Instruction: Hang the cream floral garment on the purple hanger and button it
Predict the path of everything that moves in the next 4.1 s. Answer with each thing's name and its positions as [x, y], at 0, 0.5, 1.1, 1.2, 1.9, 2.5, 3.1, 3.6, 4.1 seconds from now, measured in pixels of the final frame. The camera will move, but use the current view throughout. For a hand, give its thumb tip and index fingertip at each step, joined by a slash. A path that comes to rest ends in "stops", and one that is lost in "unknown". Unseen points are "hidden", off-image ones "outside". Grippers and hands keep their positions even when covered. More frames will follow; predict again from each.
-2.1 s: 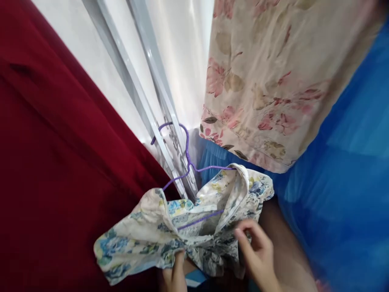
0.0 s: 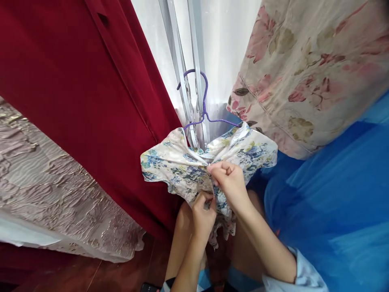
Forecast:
cream top with blue floral print: [201, 174] [195, 167] [201, 171] [199, 169] [238, 172] [255, 184] [226, 212] [203, 196] [199, 181]
left hand: [213, 198]/[214, 202] [213, 198]/[214, 201] [191, 129]/[196, 129] [165, 121]/[169, 120] [216, 185]/[219, 189] [244, 194]/[247, 199] [203, 209]/[198, 215] [152, 188]/[153, 190] [153, 151]/[158, 149]
right hand: [209, 169]/[211, 175] [207, 141]/[206, 147] [208, 154]/[212, 160] [211, 164]/[213, 171] [230, 195]/[232, 203] [238, 201]/[234, 194] [255, 183]/[249, 182] [243, 155]/[233, 151] [233, 161]/[220, 162]

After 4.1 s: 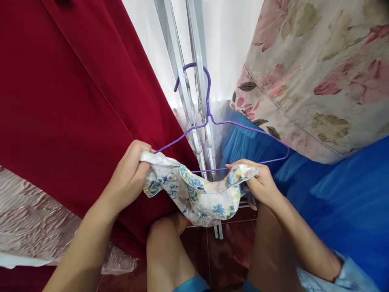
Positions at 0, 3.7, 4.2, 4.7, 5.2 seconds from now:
cream top with blue floral print: [204, 195] [169, 197] [181, 209] [183, 205] [197, 185]
purple wire hanger: [211, 131] hidden hidden [193, 134] [193, 134]
right hand: [243, 169]/[228, 170] [230, 248]/[237, 218] [207, 232]/[210, 228] [203, 233]/[210, 242] [202, 226]/[212, 242]

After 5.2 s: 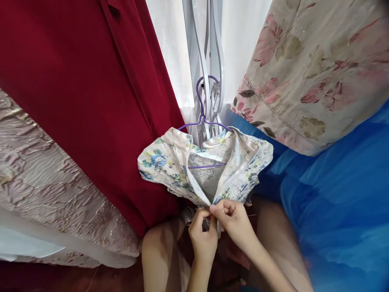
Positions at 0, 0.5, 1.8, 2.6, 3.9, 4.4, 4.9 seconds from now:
cream top with blue floral print: [204, 174] [199, 180] [227, 179] [237, 202] [233, 198] [211, 177] [214, 180]
left hand: [213, 215]/[215, 219] [222, 225]/[228, 225] [145, 152]/[150, 156] [216, 198]/[219, 202] [166, 206]/[172, 205] [141, 144]/[148, 131] [156, 151]/[161, 148]
right hand: [210, 205]/[218, 219] [211, 146]/[209, 160] [217, 201]/[223, 212] [219, 238]/[213, 217] [254, 143]/[256, 151] [248, 151]/[245, 162] [254, 148]/[248, 156]

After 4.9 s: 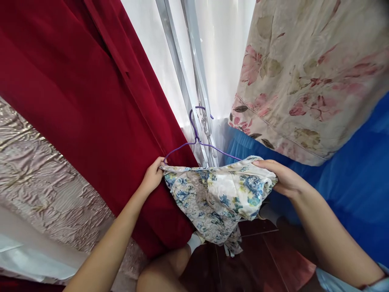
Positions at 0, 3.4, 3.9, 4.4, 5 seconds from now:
cream top with blue floral print: [218, 196] hidden hidden [206, 204] [205, 193]
purple wire hanger: [198, 146] hidden hidden [214, 140] [214, 140]

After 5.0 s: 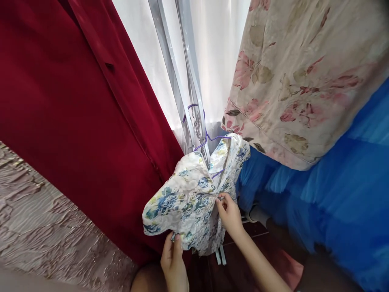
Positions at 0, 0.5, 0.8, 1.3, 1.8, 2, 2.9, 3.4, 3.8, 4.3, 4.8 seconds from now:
cream top with blue floral print: [198, 199] [198, 206] [221, 200] [210, 198] [208, 194] [211, 203] [224, 198] [253, 194] [269, 213] [281, 274] [230, 269]
left hand: [178, 234]/[174, 230] [186, 241]/[178, 236] [219, 242]/[220, 246] [230, 244]/[236, 250] [209, 215]/[216, 210] [209, 172]/[213, 165] [169, 202]/[171, 201] [250, 224]/[256, 225] [276, 234]/[280, 236] outside/[261, 269] [175, 253]/[179, 261]
right hand: [217, 199]/[218, 199] [222, 218]/[227, 230] [214, 247]/[218, 262] [215, 180]/[216, 192] [218, 171]/[213, 175] [219, 172]/[219, 181] [232, 228]/[238, 237] [244, 235]/[251, 243] unknown

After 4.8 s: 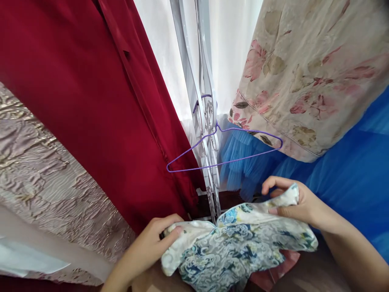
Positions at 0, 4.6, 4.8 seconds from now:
cream top with blue floral print: [234, 243] [195, 197] [203, 187]
left hand: [184, 229]/[187, 237] [166, 238]/[165, 231] [200, 235]/[198, 231]
right hand: [270, 213]/[265, 196] [221, 221]/[225, 228] [216, 226]/[219, 234]

